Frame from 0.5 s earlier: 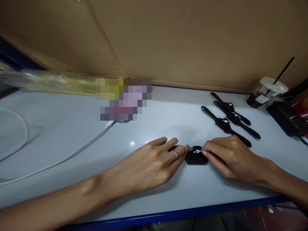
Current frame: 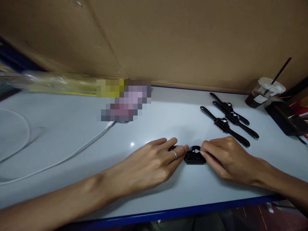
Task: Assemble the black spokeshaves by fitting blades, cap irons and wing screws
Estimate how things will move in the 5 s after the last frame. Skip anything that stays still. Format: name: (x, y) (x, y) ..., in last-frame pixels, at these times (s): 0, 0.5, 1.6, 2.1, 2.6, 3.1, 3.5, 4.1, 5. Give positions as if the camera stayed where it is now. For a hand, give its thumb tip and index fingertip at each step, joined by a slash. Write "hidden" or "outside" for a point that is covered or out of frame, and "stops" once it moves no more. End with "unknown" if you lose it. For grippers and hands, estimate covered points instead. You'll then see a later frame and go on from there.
black spokeshave: (195, 156) (195, 158) (197, 154) (196, 154) (196, 154) (207, 133) stops
black spokeshave: (228, 108) (228, 108) (228, 108) (228, 108) (228, 108) (228, 108) (228, 107) (230, 100) (192, 155)
left hand: (177, 157)/(181, 155) (180, 158)/(186, 155) (175, 153)/(186, 150) (174, 154)/(187, 148) (172, 152)/(186, 147) (170, 149)/(190, 141) (172, 150)/(190, 142) (174, 148)/(192, 139) (184, 155)/(185, 148)
right hand: (204, 151)/(207, 161) (201, 150)/(202, 156) (210, 134)/(219, 145) (212, 138)/(217, 146) (194, 163)/(198, 150) (243, 111)/(243, 112) (241, 118)/(240, 116) (236, 113)/(246, 115) (216, 143)/(219, 141)

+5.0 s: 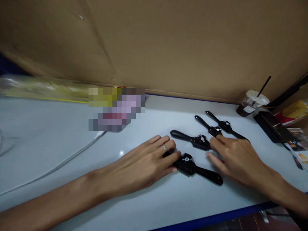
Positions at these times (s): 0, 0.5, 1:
black spokeshave: (201, 142) (210, 142) (209, 138)
right hand: (210, 151)/(213, 149) (227, 148)/(230, 152) (221, 140)/(227, 135)

